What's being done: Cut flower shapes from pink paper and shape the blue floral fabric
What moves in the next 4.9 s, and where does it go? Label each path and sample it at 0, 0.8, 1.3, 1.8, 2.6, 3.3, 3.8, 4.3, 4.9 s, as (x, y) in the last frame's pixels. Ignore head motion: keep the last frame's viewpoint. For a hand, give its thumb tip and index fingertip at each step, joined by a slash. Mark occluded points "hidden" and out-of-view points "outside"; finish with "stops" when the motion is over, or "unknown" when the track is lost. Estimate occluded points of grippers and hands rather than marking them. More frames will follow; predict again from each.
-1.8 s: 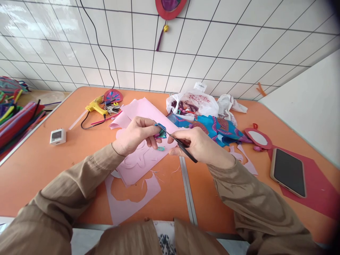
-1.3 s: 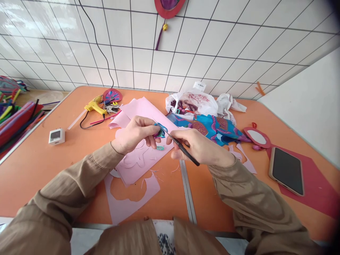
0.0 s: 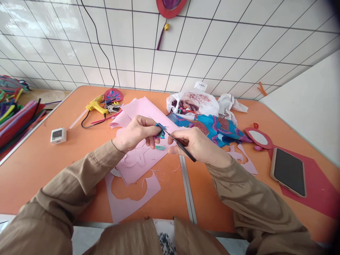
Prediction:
folded blue floral fabric piece: (160, 131) (160, 132) (160, 133) (160, 133) (161, 134) (160, 134) (132, 96) (144, 108) (156, 119)
black-handled scissors: (177, 142) (176, 142) (176, 142) (175, 142) (175, 143) (174, 141) (160, 157) (142, 172) (141, 162)
thin blue fabric strip: hidden hidden hidden hidden hidden (164, 126) (157, 143) stops
left hand: (162, 131)/(156, 138) (162, 134)/(158, 141) (161, 134)/(158, 141) (162, 132)/(158, 139) (165, 135)/(161, 141) (163, 137)/(157, 142) (132, 96)/(134, 103) (144, 104)/(145, 121) (158, 116)/(156, 128)
right hand: (161, 151)/(173, 147) (161, 152)/(173, 147) (161, 150)/(174, 147) (160, 148)/(175, 147) (160, 152)/(171, 146) (160, 151)/(174, 149) (163, 173)/(163, 154) (150, 175)/(145, 165) (146, 167)/(149, 163)

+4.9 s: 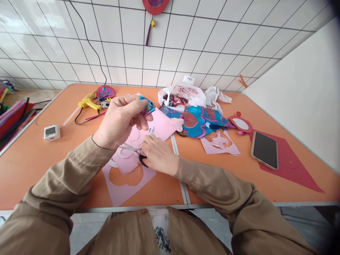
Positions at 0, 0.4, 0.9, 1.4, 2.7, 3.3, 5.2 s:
folded blue floral fabric piece: (147, 106) (148, 107) (130, 90) (136, 95) (130, 91) (125, 86) (125, 85)
black-handled scissors: (137, 152) (137, 156) (134, 149) (130, 145) stops
pink paper scrap with flower-shaped hole: (127, 186) (127, 186) (127, 186) (127, 186) (127, 186) (135, 182) (187, 160)
large pink paper sheet: (151, 130) (151, 130) (151, 130) (151, 130) (146, 130) (143, 131) (143, 131)
thin blue fabric strip: (152, 130) (152, 130) (152, 130) (152, 130) hidden hidden (195, 158)
left hand: (149, 103)/(147, 113) (149, 105)/(149, 113) (128, 88)/(130, 99) (135, 91)/(133, 103) (129, 89)/(129, 98) (124, 83)/(126, 91) (120, 84)/(124, 91)
right hand: (142, 158)/(144, 154) (146, 158)/(146, 157) (142, 156)/(144, 157) (143, 149)/(143, 154) (159, 158)/(154, 166) (157, 171)/(156, 181) (196, 171)/(200, 179)

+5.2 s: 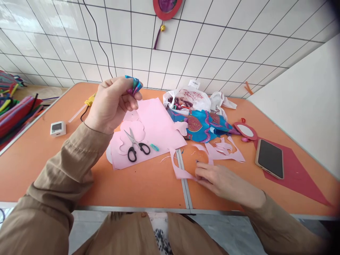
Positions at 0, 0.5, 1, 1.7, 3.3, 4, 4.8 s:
folded blue floral fabric piece: (134, 85) (135, 85) (133, 83) (135, 83) (133, 81) (130, 78) (131, 79)
black-handled scissors: (135, 145) (135, 145) (135, 145) (135, 145) (135, 145) (126, 143) (132, 144)
pink paper scrap with flower-shaped hole: (190, 163) (209, 152) (231, 140) (226, 145) stops
left hand: (130, 84)/(134, 91) (134, 82)/(134, 88) (133, 82)/(134, 90) (131, 81)/(134, 90) (130, 78)/(131, 87) (126, 74)/(128, 84) (127, 76)/(126, 87)
right hand: (199, 176)/(203, 183) (227, 155)/(218, 157) (237, 140)/(238, 140) (171, 149)/(169, 148) unknown

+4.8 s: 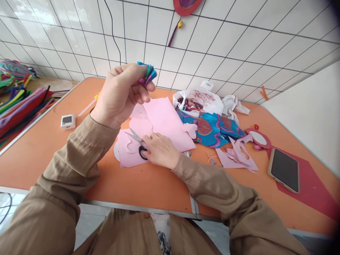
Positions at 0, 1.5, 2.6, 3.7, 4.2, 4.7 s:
folded blue floral fabric piece: (148, 74) (128, 53) (133, 58) (133, 59) (140, 80) (138, 78)
black-handled scissors: (140, 142) (171, 162) stops
large pink paper sheet: (158, 126) (158, 126) (158, 126) (148, 133) (147, 136) (145, 139)
small teal fabric scrap: (161, 148) (161, 148) (196, 147) (197, 157) stops
left hand: (144, 72)/(143, 83) (127, 53)/(129, 59) (131, 55)/(135, 63) (131, 57)/(133, 67) (139, 78)/(139, 84) (137, 77)/(137, 82)
right hand: (145, 150)/(145, 143) (178, 158)/(170, 155) (191, 139)/(191, 141) (164, 118)/(164, 115) unknown

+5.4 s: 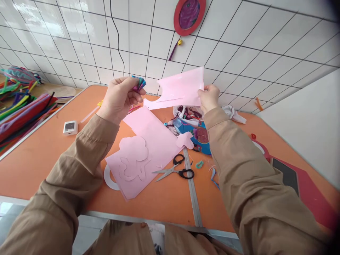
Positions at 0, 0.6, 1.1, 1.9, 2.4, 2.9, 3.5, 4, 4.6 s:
folded blue floral fabric piece: (139, 84) (143, 85) (143, 82) (141, 80) (148, 88) (169, 125) (156, 96) (156, 96) (151, 91)
large pink paper sheet: (147, 146) (147, 146) (147, 146) (156, 132) (156, 136) (161, 138) stops
pink paper sheet with notched edge: (180, 89) (244, 99) (226, 118) stops
white paper ring: (110, 178) (110, 178) (110, 178) (110, 178) (110, 178) (110, 178) (119, 171) (124, 197) (165, 129)
left hand: (139, 82)/(138, 85) (141, 83)/(139, 90) (141, 82)/(143, 86) (139, 79)/(140, 85) (147, 87)/(148, 95) (172, 122)/(171, 129) (153, 89)/(153, 101) (155, 90)/(154, 102) (150, 85)/(150, 97)
right hand: (198, 91)/(198, 87) (241, 120)/(249, 112) (190, 133)/(189, 131) (178, 123)/(176, 121) (156, 148)/(152, 146) (169, 128)/(170, 122) (123, 218)/(117, 186) (124, 220)/(126, 217) (178, 123)/(178, 120)

